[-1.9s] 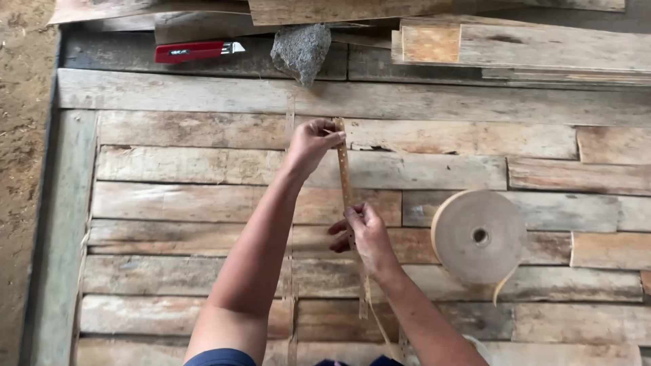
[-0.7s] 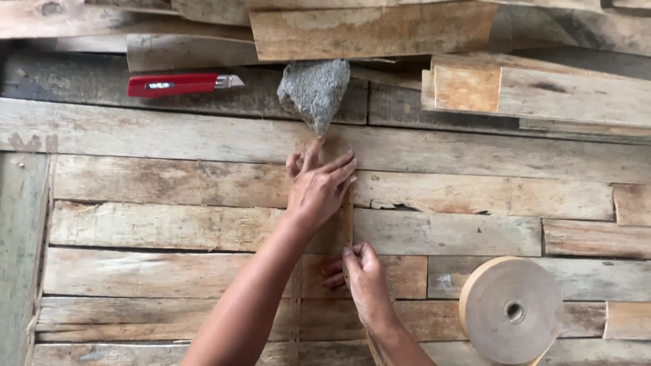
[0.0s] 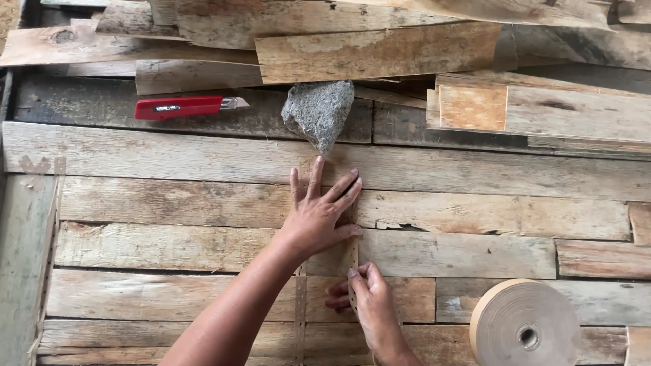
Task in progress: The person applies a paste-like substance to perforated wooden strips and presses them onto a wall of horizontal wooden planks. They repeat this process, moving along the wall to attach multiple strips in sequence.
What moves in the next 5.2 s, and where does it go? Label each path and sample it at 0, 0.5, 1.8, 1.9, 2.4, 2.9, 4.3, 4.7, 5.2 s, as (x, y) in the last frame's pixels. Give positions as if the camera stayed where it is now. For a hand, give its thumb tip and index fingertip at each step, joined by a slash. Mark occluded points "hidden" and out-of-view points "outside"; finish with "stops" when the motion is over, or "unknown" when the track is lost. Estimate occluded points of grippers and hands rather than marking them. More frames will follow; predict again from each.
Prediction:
perforated brown tape strip: (353, 266) (351, 256) (402, 231) (426, 280) outside outside outside outside outside
left hand: (359, 230)/(360, 180) (362, 241)/(360, 180) (371, 248)/(348, 161) (398, 269)/(387, 189) outside outside outside outside outside
right hand: (351, 270)/(354, 279) (342, 270)/(340, 278) (381, 229)/(398, 218) (411, 252)/(413, 249) outside outside outside outside outside

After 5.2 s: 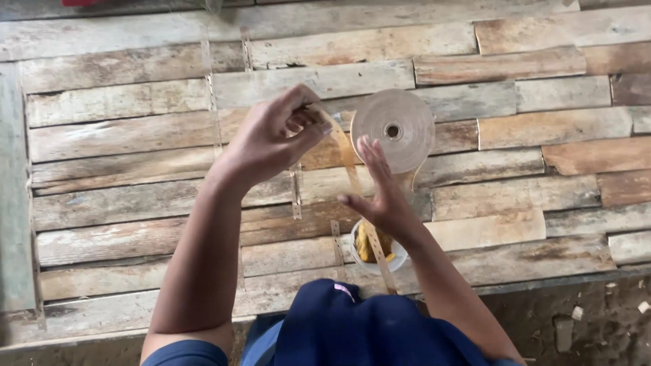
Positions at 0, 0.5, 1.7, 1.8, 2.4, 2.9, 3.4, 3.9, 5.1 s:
perforated brown tape strip: (356, 185) (336, 178) (332, 171) (332, 173) (335, 180) (337, 189) (343, 186) (347, 190) (419, 211)
left hand: (324, 138)/(324, 124) (313, 95)/(313, 90) (325, 109)/(326, 94) (327, 111)/(327, 95) (327, 137)/(328, 93) (331, 144)/(328, 93) (312, 126)/(325, 86) (350, 73)/(344, 43) (394, 264)/(398, 276)
right hand: (336, 205)/(357, 148) (326, 144)/(329, 151) (323, 140)/(322, 148) (322, 140)/(322, 150) (314, 137)/(316, 146) (320, 145)/(317, 153) (324, 144)/(329, 129) (330, 160)/(332, 146) (450, 174)/(442, 167)

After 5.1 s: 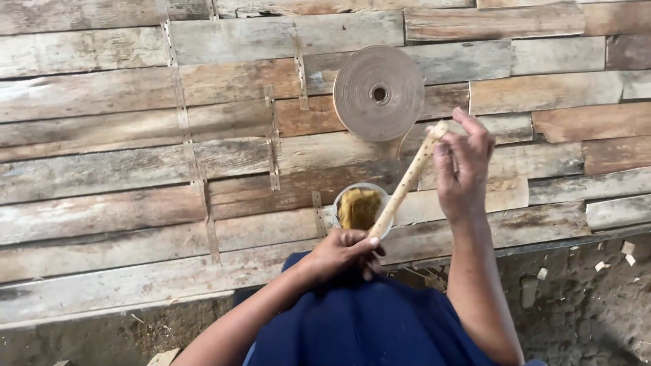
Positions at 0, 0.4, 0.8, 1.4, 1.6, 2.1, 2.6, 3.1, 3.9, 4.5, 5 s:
perforated brown tape strip: (405, 185) (372, 203) (360, 236) (397, 285) (448, 253) outside (490, 200) (458, 164) (470, 223) (428, 188) (421, 194)
large roll of brown tape: (379, 94) (379, 94) (379, 94) (379, 94) (379, 94) (379, 94) (373, 103) (308, 128) stops
left hand: (378, 241)/(381, 253) (359, 237)/(361, 251) (360, 251)/(363, 266) (396, 336)/(413, 311) (388, 293)/(419, 263) (376, 111)/(342, 78) (375, 101)/(345, 54) (320, 126)/(286, 88) (416, 155)/(406, 158) (427, 154)/(423, 142) (409, 150)/(409, 147)
right hand: (440, 144)/(431, 136) (391, 220)/(387, 201) (360, 234)/(345, 217) (402, 265)/(382, 256) (444, 299)/(432, 292) (616, 300)/(610, 288) (490, 181)/(480, 168) (454, 142)/(447, 144) (466, 200)/(458, 203) (427, 200)/(422, 204) (416, 200)/(412, 205)

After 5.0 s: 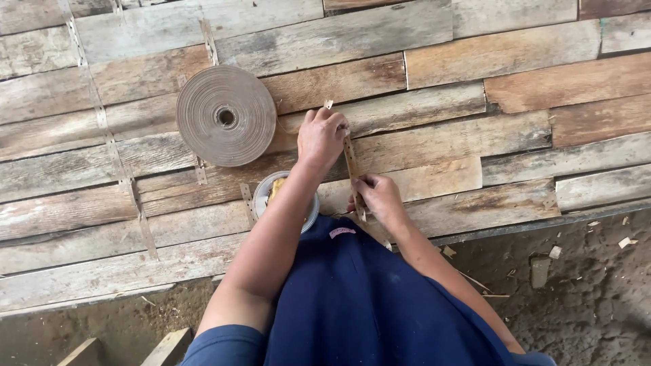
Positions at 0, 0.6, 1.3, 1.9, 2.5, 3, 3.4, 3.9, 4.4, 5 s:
perforated brown tape strip: (354, 178) (353, 179) (359, 200) (360, 206) (359, 212) (358, 214) (365, 172) (372, 119) (372, 109) (376, 154)
left hand: (342, 131)/(343, 127) (341, 126)/(339, 117) (348, 154)/(354, 135) (350, 157)/(350, 134) (356, 175)/(349, 135) (358, 191)/(349, 133) (355, 192)/(352, 135) (359, 189)/(337, 125) (362, 188)/(338, 126) (362, 200)/(341, 125)
right hand: (344, 185)/(343, 190) (345, 184)/(343, 191) (353, 181)/(351, 187) (348, 184)/(347, 189) (356, 190)/(359, 198) (353, 196)/(356, 202) (332, 204)/(340, 208) (340, 136)/(374, 123) (343, 139)/(375, 102) (351, 188)/(375, 157)

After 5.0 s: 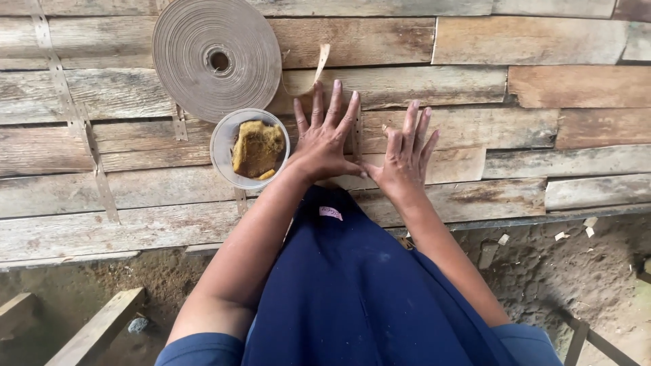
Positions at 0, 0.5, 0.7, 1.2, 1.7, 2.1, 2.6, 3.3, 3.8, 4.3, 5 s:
perforated brown tape strip: (387, 132) (449, 183) (463, 214) (506, 246) (534, 244) (568, 173) (460, 110) (442, 99) (422, 166) (473, 168) (448, 146)
plastic cup with yellow sponge: (249, 148) (249, 148) (252, 152) (420, 138) stops
left hand: (367, 181)/(357, 93) (267, 156)/(260, 136) (222, 158)/(214, 143) (415, 158)/(432, 126) (423, 251)/(423, 258) (399, 206)/(396, 219) (417, 157)/(418, 170) (409, 156)/(407, 175) (426, 226)/(426, 256) (482, 209)/(498, 189) (448, 156)/(463, 116)
right hand: (353, 166)/(386, 135) (435, 166)/(445, 163) (471, 172)/(474, 168) (531, 216)/(529, 205) outside outside (597, 99)/(608, 69) (419, 159)/(399, 140) (421, 160)/(401, 138) (566, 109)/(493, 79) (532, 62)/(529, 30)

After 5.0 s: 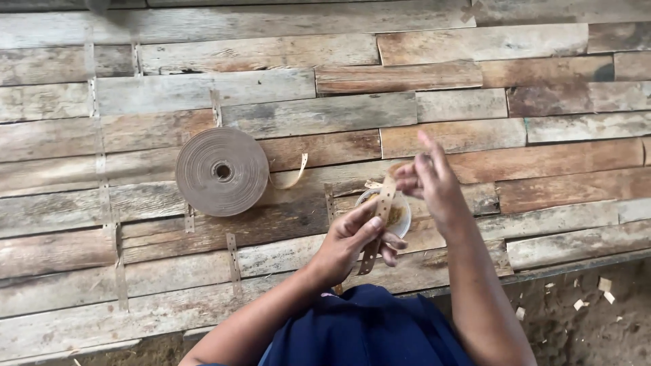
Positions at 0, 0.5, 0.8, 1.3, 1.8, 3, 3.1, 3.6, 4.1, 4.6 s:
perforated brown tape strip: (381, 213) (378, 213) (390, 193) (357, 175) (332, 146) (321, 134) (321, 133) (319, 130) (319, 138) (317, 140)
left hand: (381, 221)/(389, 192) (375, 238)/(384, 200) (368, 216)/(384, 203) (322, 141)/(341, 130) (304, 68)/(304, 67) (318, 66)/(314, 59) (317, 66)/(314, 59) (313, 55)/(316, 50) (319, 76)/(321, 56) (321, 91)/(321, 58)
right hand: (422, 155)/(423, 135) (412, 180)/(388, 185) (397, 193)/(385, 195) (370, 197)/(368, 202) (343, 185)/(343, 188) (324, 168)/(325, 173) (325, 167)/(326, 173) (324, 171)/(323, 175) (321, 175)/(323, 180) (316, 171)/(313, 175)

